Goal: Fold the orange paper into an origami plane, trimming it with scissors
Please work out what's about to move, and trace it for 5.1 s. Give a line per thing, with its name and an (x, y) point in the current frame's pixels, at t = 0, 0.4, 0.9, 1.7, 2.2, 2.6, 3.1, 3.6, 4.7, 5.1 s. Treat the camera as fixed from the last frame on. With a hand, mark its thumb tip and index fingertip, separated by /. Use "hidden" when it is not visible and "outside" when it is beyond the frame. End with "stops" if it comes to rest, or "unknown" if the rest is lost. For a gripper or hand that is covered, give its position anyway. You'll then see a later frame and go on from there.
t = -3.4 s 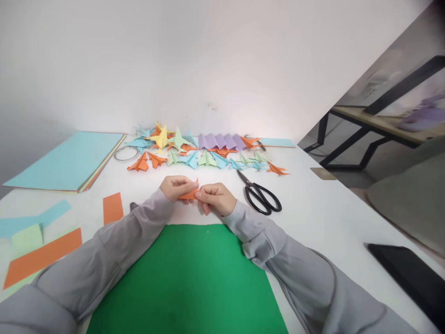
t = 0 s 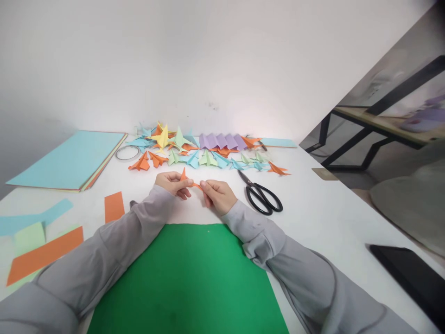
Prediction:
orange origami paper plane: (190, 182) (191, 184) (196, 182) (197, 183) (195, 185) (197, 184) (197, 185) (198, 186) (198, 185) (200, 182)
left hand: (199, 181)/(190, 182) (204, 188)/(194, 189) (200, 187)/(192, 189) (199, 187)/(194, 182) (201, 191)/(195, 187) (201, 190)/(197, 187) (200, 191)/(196, 187) (200, 193)/(196, 187) (201, 192)/(198, 185) (199, 189)/(197, 183)
right hand: (199, 180)/(205, 200) (193, 192)/(199, 194) (196, 187)/(200, 188) (196, 190)/(203, 181) (195, 192)/(199, 185) (196, 187)/(201, 188) (196, 191)/(200, 185) (197, 192)/(203, 188) (200, 190)/(203, 187) (202, 188)/(207, 186)

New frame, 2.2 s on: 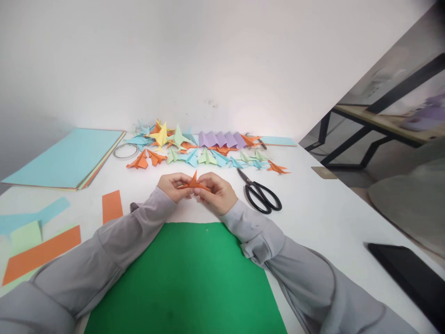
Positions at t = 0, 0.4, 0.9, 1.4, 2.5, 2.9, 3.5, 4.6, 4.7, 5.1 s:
orange origami paper plane: (194, 184) (196, 182) (196, 184) (197, 184) (197, 184) (199, 181) (199, 182) (204, 180) stops
left hand: (200, 190)/(194, 185) (199, 189)/(196, 186) (199, 189)/(195, 185) (199, 192)/(194, 186) (200, 190)/(197, 184) (198, 188)/(196, 182) (198, 189)/(196, 183) (192, 183)/(194, 176) stops
right hand: (193, 191)/(198, 183) (195, 186)/(200, 187) (194, 190)/(199, 184) (195, 191)/(202, 187) (199, 189)/(202, 185) (201, 186)/(206, 184) (198, 189)/(199, 184) (204, 183)/(208, 180) stops

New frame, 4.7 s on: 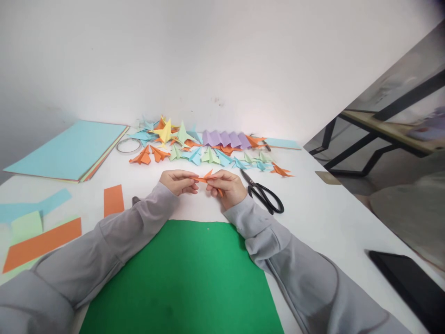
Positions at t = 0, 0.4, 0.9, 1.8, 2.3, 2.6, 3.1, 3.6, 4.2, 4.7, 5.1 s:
orange origami paper plane: (207, 178) (206, 178) (206, 179) (202, 181) (202, 183) (202, 182) (201, 183) (200, 183) (200, 184) (201, 182) (203, 182)
left hand: (197, 181)/(198, 177) (197, 180)/(197, 176) (195, 179)/(196, 176) (206, 181)/(204, 185) (207, 185)/(202, 188) (208, 183)/(202, 188) (207, 186)/(201, 187) (207, 186)/(200, 188) (208, 188)/(200, 189) (206, 183)/(196, 189) (205, 179)/(198, 185)
right hand: (207, 181)/(211, 179) (207, 183)/(209, 180) (206, 183)/(208, 181) (201, 186)/(204, 185) (202, 188)/(206, 185) (200, 188)/(208, 187) (200, 189)/(206, 184) (201, 187)/(207, 182) (202, 183)/(207, 180) (202, 182)/(205, 187) (199, 183)/(205, 191)

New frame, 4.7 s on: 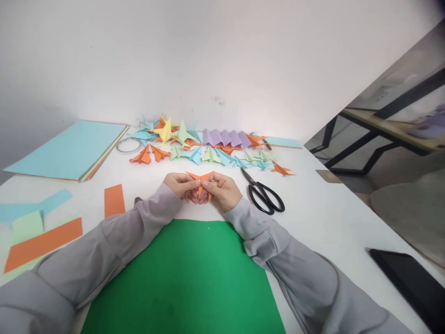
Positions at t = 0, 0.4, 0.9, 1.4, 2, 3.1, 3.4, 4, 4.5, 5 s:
left hand: (206, 182)/(197, 188) (205, 179)/(198, 184) (205, 181)/(198, 187) (203, 179)/(199, 186) (205, 179)/(200, 186) (200, 181)/(198, 176) (197, 179)/(197, 175) (197, 174)/(198, 177) (203, 179)/(199, 187) (196, 179)/(200, 184)
right hand: (202, 181)/(206, 186) (199, 182)/(205, 190) (199, 183)/(203, 188) (198, 181)/(198, 192) (199, 183)/(200, 190) (201, 181)/(205, 188) stops

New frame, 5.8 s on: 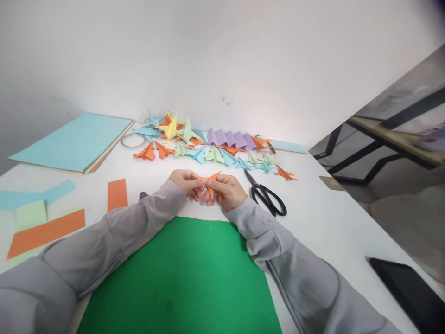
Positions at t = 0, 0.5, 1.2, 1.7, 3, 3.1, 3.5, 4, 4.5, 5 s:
left hand: (209, 180)/(203, 184) (205, 181)/(201, 185) (195, 167)/(197, 175) (205, 178)/(204, 175) (205, 180)/(203, 181) (204, 180)/(203, 181) (205, 180)/(202, 182) stops
right hand: (204, 182)/(206, 189) (203, 182)/(206, 188) (211, 180)/(214, 183) (212, 179)/(213, 186) (205, 182)/(206, 185) stops

